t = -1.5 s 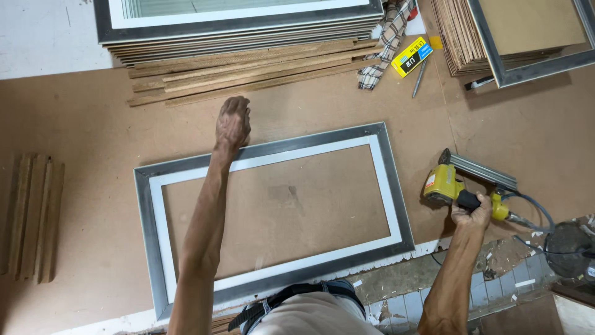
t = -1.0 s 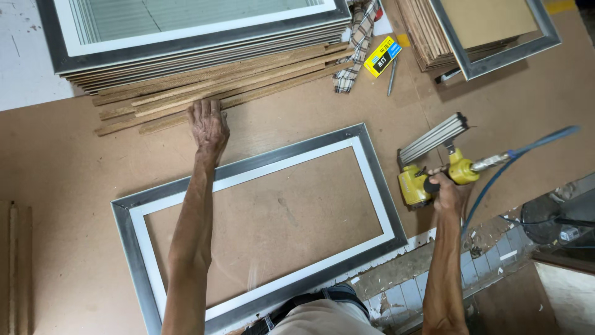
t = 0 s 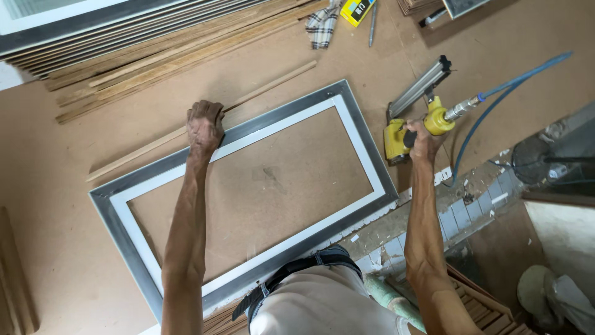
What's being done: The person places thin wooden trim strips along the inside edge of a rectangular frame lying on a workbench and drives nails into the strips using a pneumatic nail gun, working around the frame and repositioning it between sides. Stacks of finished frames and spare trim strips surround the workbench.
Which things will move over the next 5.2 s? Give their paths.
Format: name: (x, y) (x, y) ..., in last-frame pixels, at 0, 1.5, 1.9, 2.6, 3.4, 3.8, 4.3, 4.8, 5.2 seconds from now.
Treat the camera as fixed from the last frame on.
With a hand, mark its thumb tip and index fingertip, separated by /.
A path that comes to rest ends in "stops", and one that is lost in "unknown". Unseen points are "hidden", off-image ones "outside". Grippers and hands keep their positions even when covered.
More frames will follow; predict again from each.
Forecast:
yellow pneumatic nail gun: (418, 121) (389, 130) (355, 126) (352, 133) (298, 149) (293, 155) (224, 181) (222, 182) (239, 181)
long wooden trim strip: (203, 121) (227, 152) (221, 155) (223, 156) (224, 148) (227, 145) (219, 146) stops
left hand: (224, 112)/(223, 103) (299, 122)/(298, 117) (301, 121)/(301, 116) (301, 120)/(300, 114) (242, 144)/(242, 139) (237, 143)/(236, 139) (169, 171)/(168, 162) (191, 172)/(181, 160) (193, 172)/(181, 161)
right hand: (414, 122)/(424, 115) (390, 143)/(396, 134) (356, 137)/(360, 133) (353, 150)/(357, 146) (301, 165)/(303, 161) (296, 169)/(298, 165) (228, 194)/(231, 186) (225, 198)/(226, 195) (247, 198)/(247, 192)

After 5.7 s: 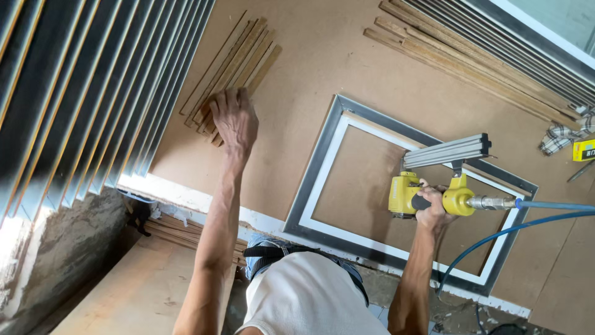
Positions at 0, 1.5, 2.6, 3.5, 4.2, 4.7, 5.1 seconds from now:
yellow pneumatic nail gun: (435, 184) (410, 156) (383, 126) (357, 182) (397, 196) (538, 281) (530, 281)
gray and white rectangular frame: (409, 197) (409, 197) (409, 197) (409, 197) (390, 195) (383, 199) (397, 203)
long wooden trim strip: (432, 153) (432, 153) (432, 153) (432, 153) (434, 157) (421, 145) (432, 195)
short wooden trim strip: hidden (312, 148) (316, 158) (322, 154) (315, 150) (281, 148) (385, 167)
left hand: (247, 94)/(243, 88) (314, 162)/(311, 158) (317, 169)/(315, 163) (311, 192)/(303, 187) (304, 193)/(301, 187) (297, 165)/(284, 132) unknown
right hand: (431, 191)/(444, 185) (409, 171)/(415, 167) (390, 144)/(397, 144) (368, 202)/(372, 202) (404, 212)/(410, 214) (532, 281)/(541, 281) (523, 285)/(533, 286)

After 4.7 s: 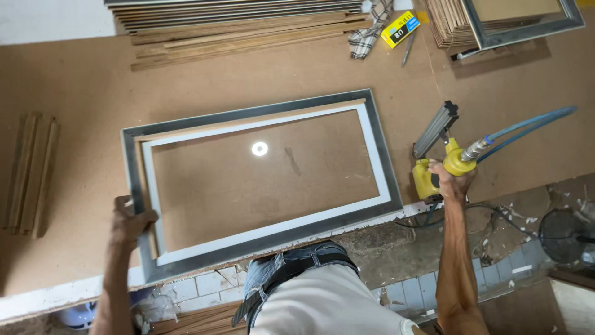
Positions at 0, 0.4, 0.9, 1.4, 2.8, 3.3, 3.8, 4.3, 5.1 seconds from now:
yellow pneumatic nail gun: (440, 160) (439, 164) (445, 168) (448, 175) (450, 174) (449, 176) (408, 143) (367, 124) (351, 139)
gray and white rectangular frame: (263, 183) (264, 179) (266, 171) (254, 182) stops
long wooden trim strip: (251, 120) (272, 153) (307, 210) (284, 236) stops
short wooden trim strip: (147, 200) (239, 158) (364, 101) (374, 141) stops
long wooden trim strip: hidden hidden hidden hidden (248, 133) (250, 132) (250, 138) (242, 143) (239, 144)
right hand: (435, 163)/(443, 158) (435, 172)/(445, 167) (444, 171)/(448, 169) (450, 182)/(455, 179) (450, 182)/(453, 183) (449, 184)/(454, 181) (407, 159)/(413, 154) (368, 139)/(372, 135) (351, 156)/(353, 153)

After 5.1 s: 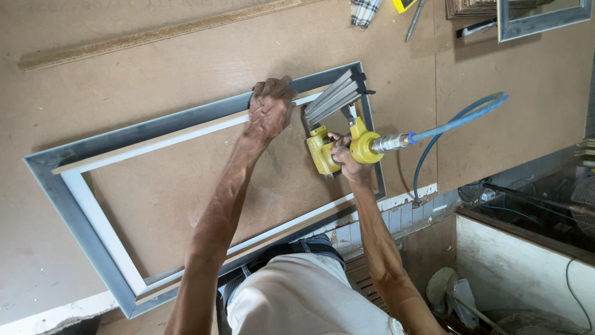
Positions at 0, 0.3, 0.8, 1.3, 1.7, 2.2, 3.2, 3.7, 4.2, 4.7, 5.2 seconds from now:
yellow pneumatic nail gun: (340, 130) (297, 138) (294, 138) (259, 153) (196, 167) (201, 170) (240, 142) (218, 151) (225, 149) (138, 144) (115, 140)
long wooden trim strip: (200, 128) (208, 123) (210, 122) (212, 120) (208, 121) (218, 120) (212, 101) stops
short wooden trim strip: hidden hidden hidden hidden hidden hidden outside (96, 217) (105, 206) stops
left hand: (288, 104)/(289, 94) (227, 121)/(227, 111) (227, 119)/(229, 113) (168, 137)/(168, 126) (123, 151)/(123, 137) (135, 152)/(138, 138) outside (88, 215)/(86, 211) (108, 208)/(99, 204) (115, 209)/(102, 207) (118, 210)/(104, 207)
right hand: (338, 150)/(342, 149) (298, 155)/(301, 152) (293, 155)/(295, 155) (260, 172)/(262, 168) (200, 188)/(205, 181) (205, 193)/(206, 187) (244, 156)/(248, 140) (225, 164)/(230, 163) (237, 166)/(240, 166) (172, 157)/(173, 153) (150, 154)/(155, 152)

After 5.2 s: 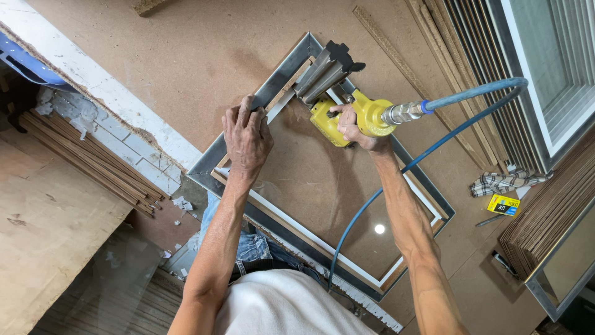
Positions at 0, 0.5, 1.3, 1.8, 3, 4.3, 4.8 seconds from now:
yellow pneumatic nail gun: (342, 100) (325, 130) (290, 158) (356, 199) hidden hidden (432, 303)
gray and white rectangular frame: (321, 169) (321, 169) (321, 169) (336, 177) (398, 174) hidden hidden
long wooden trim strip: (296, 233) (296, 233) (296, 233) (303, 239) (480, 107) hidden hidden
short wooden trim strip: (414, 255) (414, 255) (414, 255) (415, 256) (452, 216) hidden hidden
long wooden trim strip: (381, 138) (381, 138) (381, 138) (383, 138) (320, 218) hidden hidden
short wooden trim strip: (264, 112) (264, 113) (266, 115) (268, 107) (251, 85) hidden hidden
left hand: (261, 121)/(261, 111) (257, 127)/(256, 110) (240, 148)/(235, 137) (229, 149)/(228, 138) (235, 178)/(250, 94) unknown
right hand: (343, 128)/(350, 131) (329, 156)/(332, 154) (301, 179)/(305, 180) (356, 216)/(361, 212) (394, 241)/(394, 227) outside (454, 168)/(455, 166)

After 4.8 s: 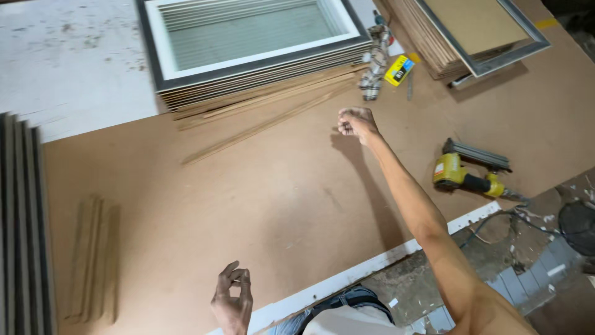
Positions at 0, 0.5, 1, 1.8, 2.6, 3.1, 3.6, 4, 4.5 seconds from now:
yellow pneumatic nail gun: (470, 172) (470, 172) (470, 172) (470, 172) (473, 168) (472, 164) (458, 157) (457, 156) (453, 152)
gray and white rectangular frame: (253, 33) (252, 34) (240, 49) (299, 219) (313, 214) stops
long wooden trim strip: (268, 125) (268, 125) (268, 125) (268, 125) (269, 129) (273, 174) (283, 184) stops
left hand: (245, 272)/(234, 264) (309, 224)/(306, 216) (294, 193)/(291, 182) (184, 259)/(184, 274) (268, 128)/(265, 122) (272, 174)/(270, 168) (282, 186)/(283, 179) (319, 170)/(315, 163) (343, 161)/(342, 157)
right hand: (339, 115)/(339, 113) (356, 39)/(362, 43) (340, 102)/(345, 89) (418, 229)/(414, 210) (484, 168)/(483, 168) (477, 175)/(480, 175) (454, 171)/(458, 171) stops

